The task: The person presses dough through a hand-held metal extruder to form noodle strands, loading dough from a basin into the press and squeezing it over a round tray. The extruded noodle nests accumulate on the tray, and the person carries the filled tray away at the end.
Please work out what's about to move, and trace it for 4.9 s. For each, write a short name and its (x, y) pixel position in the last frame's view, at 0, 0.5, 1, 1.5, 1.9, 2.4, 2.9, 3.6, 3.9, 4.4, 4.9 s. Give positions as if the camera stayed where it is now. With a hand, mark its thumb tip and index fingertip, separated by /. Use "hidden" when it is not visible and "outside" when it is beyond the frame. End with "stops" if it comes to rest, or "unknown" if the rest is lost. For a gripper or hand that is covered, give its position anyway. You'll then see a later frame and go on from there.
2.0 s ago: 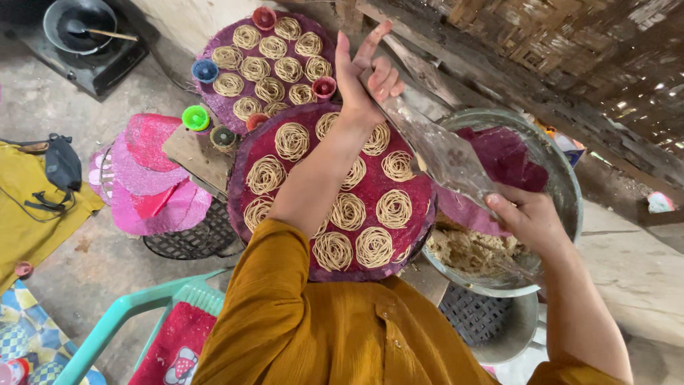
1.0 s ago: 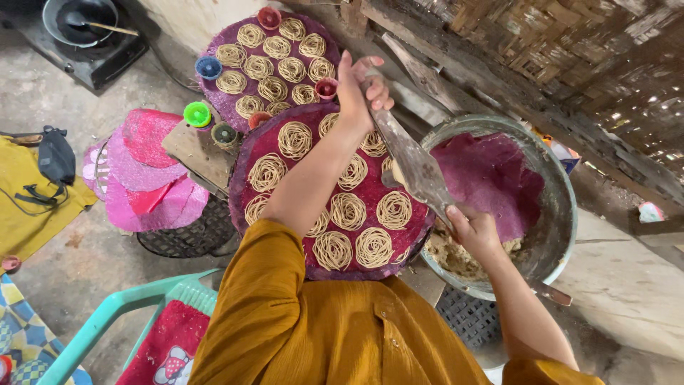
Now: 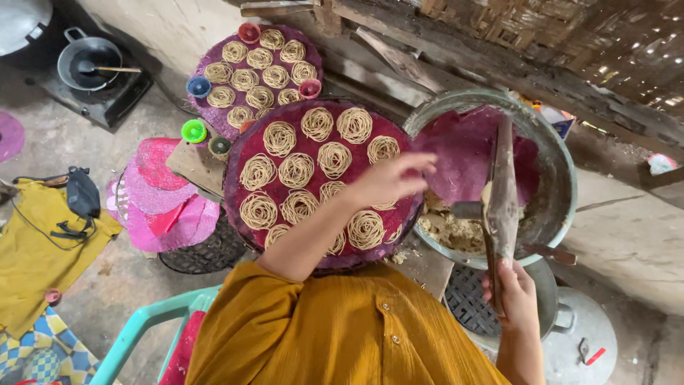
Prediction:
noodle press barrel with two dark handles: (484, 210) (519, 228) (529, 234) (478, 201) (430, 170) (414, 184) (425, 194) (424, 181) (473, 210) (483, 204) (462, 165)
wooden-handled press plunger: (502, 205) (540, 235) (606, 249) (615, 236) (547, 218) (507, 224) (514, 228) (436, 232) (478, 249) (434, 238) (442, 216)
wooden-handled dough spatula: (529, 249) (529, 249) (529, 249) (529, 249) (537, 255) (544, 261) (552, 250) (569, 229) (540, 222) (611, 224) (635, 214)
left hand: (418, 185)/(430, 156) (502, 228)/(502, 218) (493, 239)/(490, 232) (463, 216)/(475, 185) (458, 184)/(486, 156) (433, 184)/(462, 166) (441, 190)/(467, 173) (429, 198)/(433, 168) (466, 209)/(474, 187) (457, 202)/(468, 188) (452, 174)/(448, 159)
right hand: (505, 261)/(491, 265) (557, 209)/(580, 180) (577, 241)/(590, 239) outside (579, 253)/(581, 239) (504, 244)/(508, 244) (460, 227)/(459, 213) (593, 266)/(577, 250) (565, 244)/(538, 237) (612, 223)/(604, 203) (645, 234)/(667, 208)

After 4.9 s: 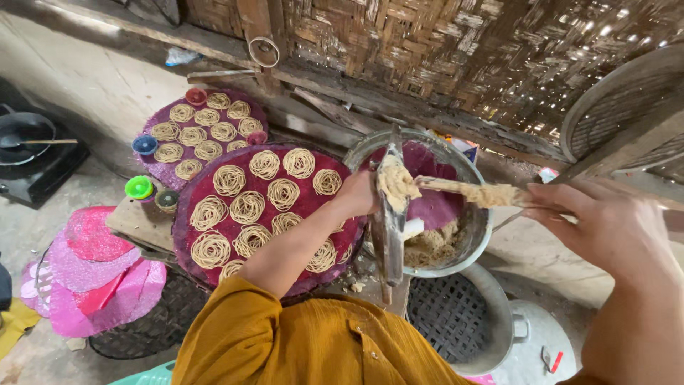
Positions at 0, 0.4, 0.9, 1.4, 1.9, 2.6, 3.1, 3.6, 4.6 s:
noodle press barrel with two dark handles: (393, 190) (415, 202) (374, 175) (399, 197) (394, 193) (401, 194) (399, 191) (374, 160) (363, 165)
wooden-handled press plunger: (385, 237) (392, 245) (397, 228) (410, 239) (409, 238) (403, 243) (404, 253) (404, 240) (406, 184)
wooden-handled dough spatula: (508, 197) (462, 203) (491, 187) (435, 229) (435, 238) (467, 209) (469, 202) (470, 205) (433, 238)
left hand: (386, 199)/(382, 188) (409, 209)/(405, 195) (379, 186)/(374, 170) (391, 204)/(386, 189) (389, 193)/(387, 186) (394, 202)/(393, 186) (403, 206)/(412, 190) (387, 178)/(400, 166) (372, 166)/(378, 146)
right hand: (521, 213)/(529, 191) (468, 209)/(478, 203) (497, 204)/(507, 199) (446, 243)/(447, 236) (450, 245)/(457, 234) (470, 228)/(474, 220) (465, 217)/(471, 209) (469, 219)/(474, 206) (436, 258)/(438, 255)

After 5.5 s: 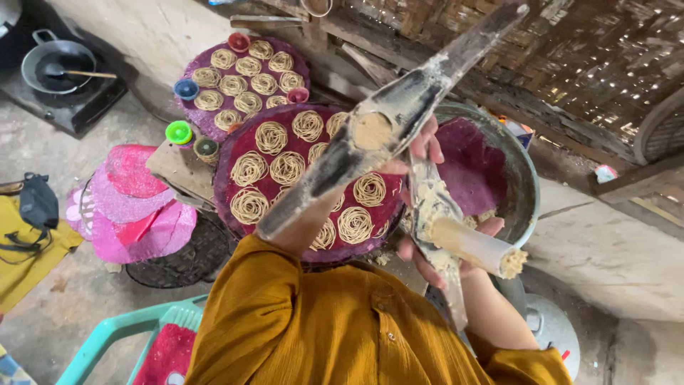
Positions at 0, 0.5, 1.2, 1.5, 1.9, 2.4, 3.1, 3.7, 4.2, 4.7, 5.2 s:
noodle press barrel with two dark handles: (372, 130) (377, 155) (384, 142) (393, 150) (382, 143) (398, 161) (399, 147) (437, 141) (297, 167) (207, 241) (215, 240)
wooden-handled press plunger: (440, 229) (476, 178) (412, 136) (428, 137) (402, 134) (423, 153) (426, 149) (462, 134) (317, 161) (161, 250) (175, 254)
left hand: (402, 168)/(414, 116) (384, 179)/(400, 142) (393, 169)/(387, 152) (348, 43)/(398, 12) (327, 28)/(371, 17) (349, 51)/(391, 42) (396, 130)/(393, 144) (381, 156)/(379, 132) (327, 162)/(326, 157) (193, 245)/(203, 225) (199, 247)/(205, 226)
right hand: (510, 229)/(421, 210) (443, 209)/(506, 140) (421, 206)/(444, 132) (461, 191)/(416, 176) (432, 170)/(412, 181) (454, 198)/(442, 192) (447, 197)/(440, 180) (470, 185)/(458, 174) (404, 165)/(396, 153) (408, 170)/(402, 164) (415, 166)/(407, 159)

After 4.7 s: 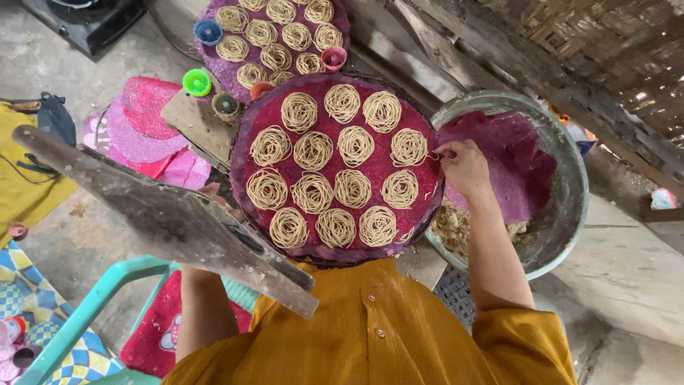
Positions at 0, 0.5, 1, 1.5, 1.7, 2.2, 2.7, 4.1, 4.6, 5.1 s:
noodle press barrel with two dark handles: (219, 214) (228, 213) (232, 212) (235, 211) (236, 213) (234, 214) (236, 213) (473, 191) (459, 159) hidden
wooden-handled press plunger: (171, 219) (184, 223) (187, 222) (190, 220) (190, 221) (190, 223) (197, 222) (486, 180) hidden hidden
round red-lined tray of noodle nests: (337, 168) (337, 168) (337, 168) (337, 168) (337, 168) (337, 168) (337, 168) (337, 168) (342, 166) (288, 10)
left hand: (204, 218)/(216, 195) (211, 220)/(218, 196) (211, 220)/(216, 195) (220, 219)/(218, 197) (218, 217)/(217, 195) (222, 221)/(218, 196) (226, 226)/(220, 197) (227, 160)/(226, 148) (249, 155)/(251, 142) (168, 3)/outside
right hand: (445, 160)/(439, 151) (454, 157)/(446, 148) (456, 158)/(447, 148) (456, 162)/(447, 152) (456, 161)/(447, 149) (449, 160)/(437, 144) (419, 166)/(406, 155) (476, 206)/(478, 202) (467, 172)/(449, 170) (460, 29)/(442, 44)

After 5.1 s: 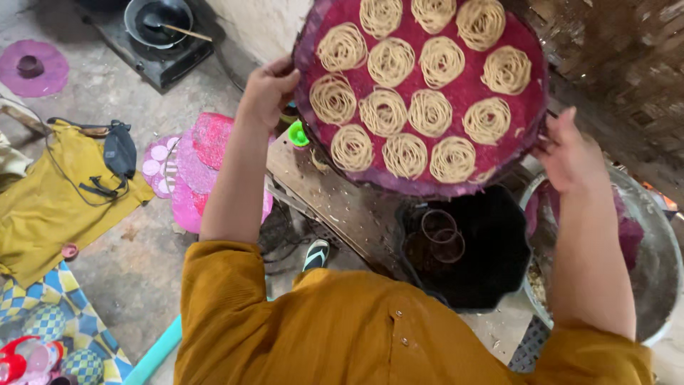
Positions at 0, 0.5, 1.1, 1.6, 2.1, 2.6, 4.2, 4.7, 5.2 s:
round red-lined tray of noodle nests: (419, 86) (378, 86) (383, 115) (381, 121) (381, 119) (381, 119) hidden hidden outside
left hand: (302, 70)/(307, 52) (308, 73)/(311, 57) (315, 102)/(317, 95) (311, 86)/(328, 110) (317, 128)/(316, 127) (278, 42)/(271, 32) unknown
right hand: (571, 110)/(537, 116) (470, 81)/(460, 113) (466, 128)/(469, 149) (449, 183)/(463, 182) (477, 169)/(483, 174) (531, 123)/(530, 130) unknown

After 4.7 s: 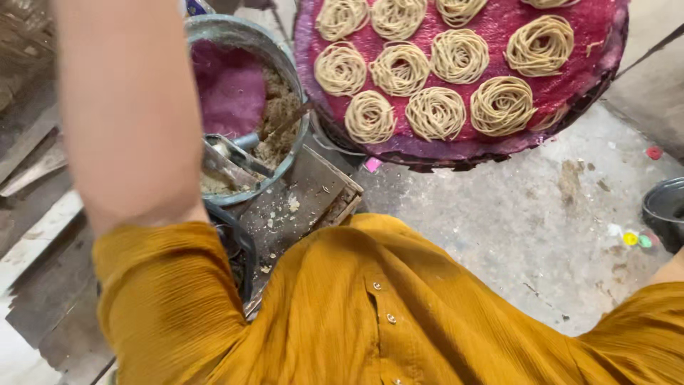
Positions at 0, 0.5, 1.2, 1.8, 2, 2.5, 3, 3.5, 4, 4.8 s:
round red-lined tray of noodle nests: hidden (427, 101) (353, 138) (347, 150) (345, 154) (342, 160) (334, 171) stops
round grey pot lid with red handle: (406, 56) (406, 56) (406, 56) (406, 56) (406, 56) (406, 56) (406, 56) (403, 77) (427, 32) (345, 106)

